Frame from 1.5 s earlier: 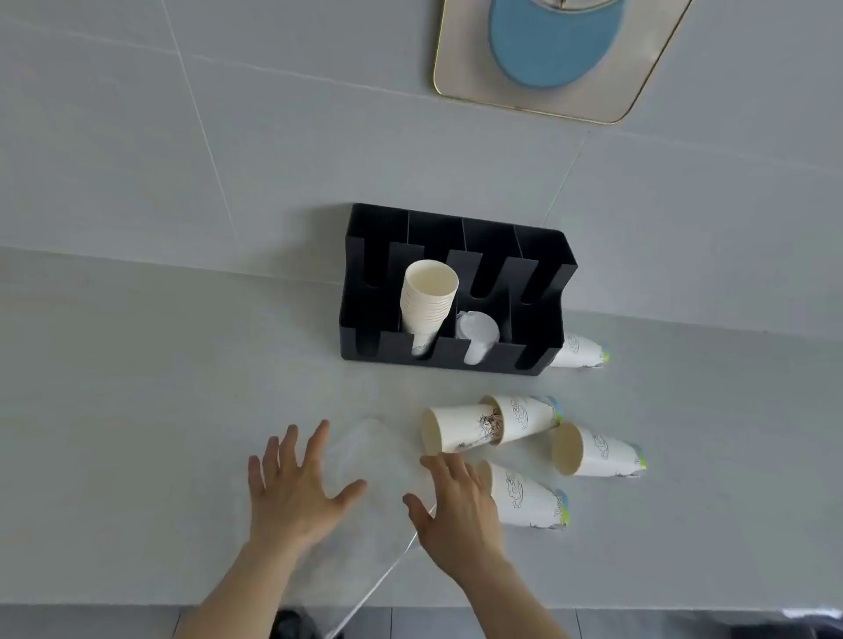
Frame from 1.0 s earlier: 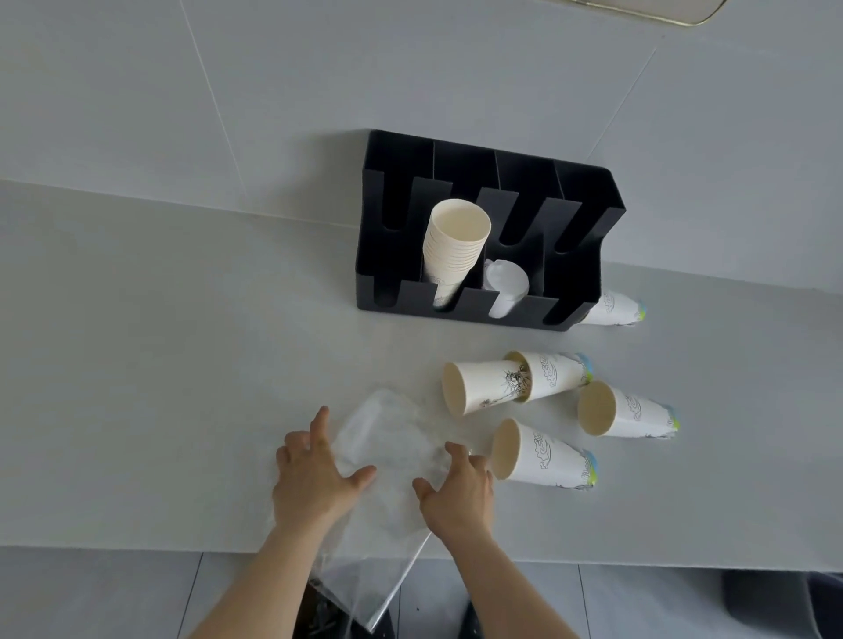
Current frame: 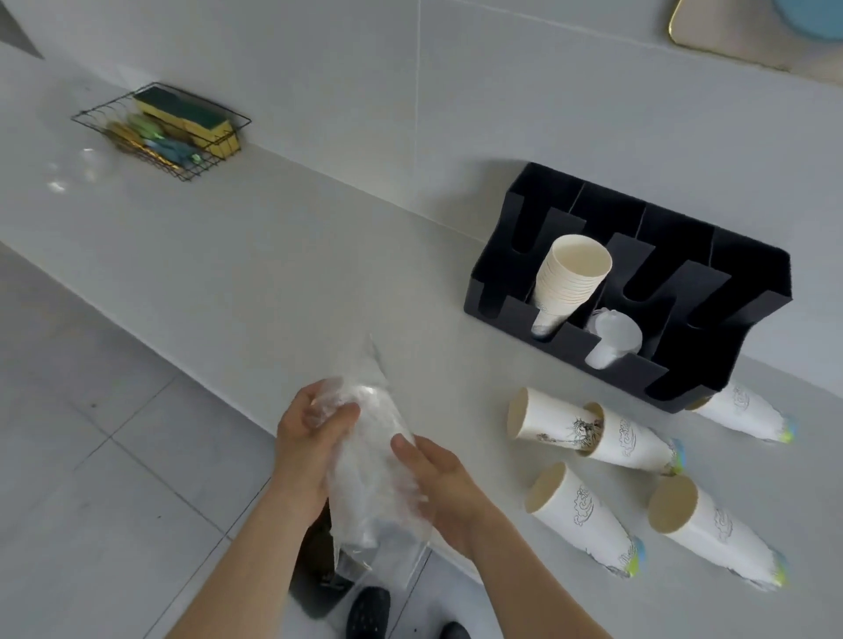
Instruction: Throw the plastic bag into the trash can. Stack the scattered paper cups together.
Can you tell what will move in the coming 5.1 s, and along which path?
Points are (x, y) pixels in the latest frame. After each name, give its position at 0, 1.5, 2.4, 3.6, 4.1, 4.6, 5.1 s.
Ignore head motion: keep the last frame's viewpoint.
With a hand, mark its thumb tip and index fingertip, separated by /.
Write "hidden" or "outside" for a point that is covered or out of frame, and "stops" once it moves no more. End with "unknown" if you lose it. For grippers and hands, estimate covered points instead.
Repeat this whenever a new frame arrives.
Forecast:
clear plastic bag: (371, 474) (308, 545) (316, 546) (316, 546) (316, 546) hidden hidden
left hand: (359, 410)/(343, 387) (323, 568)/(317, 559) (333, 583)/(329, 572) (239, 554)/(226, 522) (283, 458)/(272, 409) (558, 466)/(542, 400) (564, 534)/(582, 469)
right hand: (388, 438)/(382, 443) (326, 545)/(340, 540) (339, 575)/(338, 563) (263, 556)/(274, 515) (313, 459)/(329, 410) (617, 503)/(642, 462) (694, 552)/(722, 496)

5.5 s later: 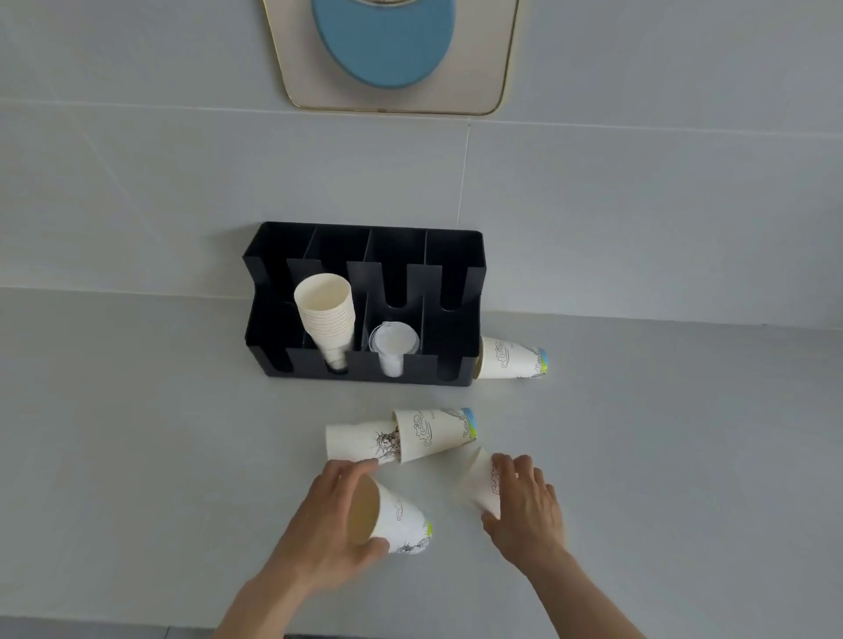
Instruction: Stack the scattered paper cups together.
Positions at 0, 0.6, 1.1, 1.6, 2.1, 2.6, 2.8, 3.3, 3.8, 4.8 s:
white printed paper cup: (389, 516) (364, 514) (341, 521) (314, 519) (312, 501) (330, 486) (326, 479) (334, 468) (335, 468) (376, 454)
white printed paper cup: (490, 482) (401, 449) (347, 511) (320, 511) (318, 494) hidden hidden hidden hidden hidden
white printed paper cup: (362, 443) (362, 443) (362, 443) (370, 456) (364, 386) (337, 457) (337, 462) (342, 461) (343, 463) hidden
white printed paper cup: (433, 431) (433, 431) (433, 431) (433, 431) (433, 431) (433, 431) (433, 431) (421, 421) (382, 373) (373, 441)
left hand: (383, 543)/(376, 463) (380, 569)/(348, 452) (358, 569)/(320, 454) (329, 564)/(299, 473) (327, 538)/(287, 449) (346, 499)/(303, 415) (345, 505)/(297, 414) (343, 496)/(311, 424) (346, 497)/(313, 424) (391, 484)/(360, 404)
right hand: (483, 512)/(493, 463) (359, 503)/(400, 425) (323, 547)/(350, 472) (359, 492)/(337, 430) (319, 419)/(367, 352) (302, 490)/(335, 408) (305, 489)/(337, 421) (416, 460)/(400, 395) (354, 401)/(406, 339) (438, 413)/(451, 386)

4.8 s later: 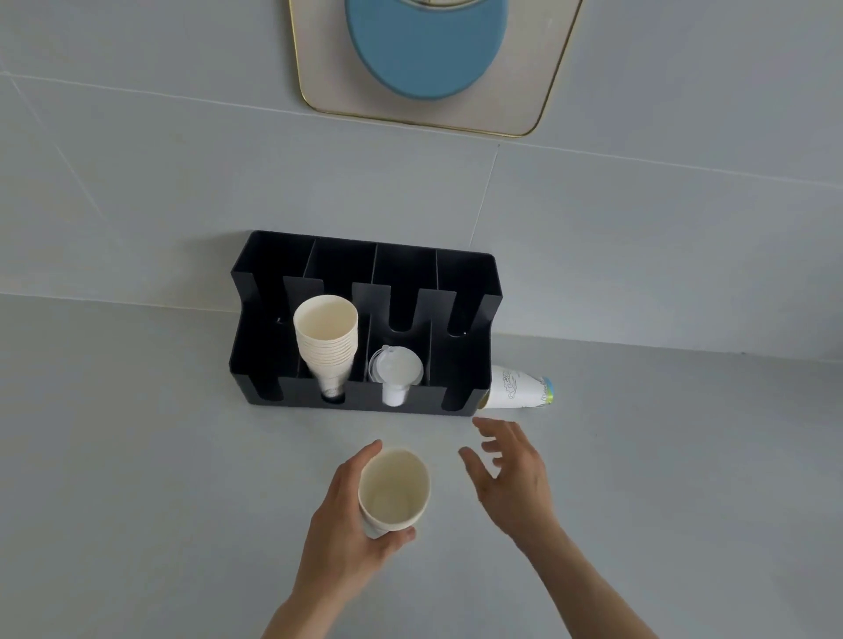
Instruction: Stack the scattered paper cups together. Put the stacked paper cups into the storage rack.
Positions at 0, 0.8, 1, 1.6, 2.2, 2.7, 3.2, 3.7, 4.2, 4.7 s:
white printed paper cup: (391, 499) (452, 471) (450, 472) (428, 518) (430, 518) (429, 518) (394, 408) (329, 284) hidden hidden
white printed paper cup: (394, 489) (474, 455) (471, 457) hidden hidden hidden hidden hidden hidden hidden
white printed paper cup: (518, 389) (517, 403) (525, 411) (452, 470) (433, 492) (432, 490) (400, 364) (333, 230) (327, 292) (327, 304)
left hand: (417, 540)/(381, 448) (479, 515)/(428, 430) (474, 508)/(423, 431) (460, 540)/(414, 450) (408, 485)/(389, 453) (406, 489)/(395, 467) (370, 357)/(358, 344) (296, 210)/(292, 216) (299, 282)/(292, 281) (300, 294)/(291, 296)
right hand: (462, 456)/(475, 425) (516, 429)/(523, 386) (513, 440)/(538, 402) (436, 515)/(466, 441) (447, 514)/(465, 457) (459, 497)/(455, 471) (440, 365)/(422, 350) (372, 226)/(364, 217) (361, 290)/(355, 283) (361, 299)/(355, 293)

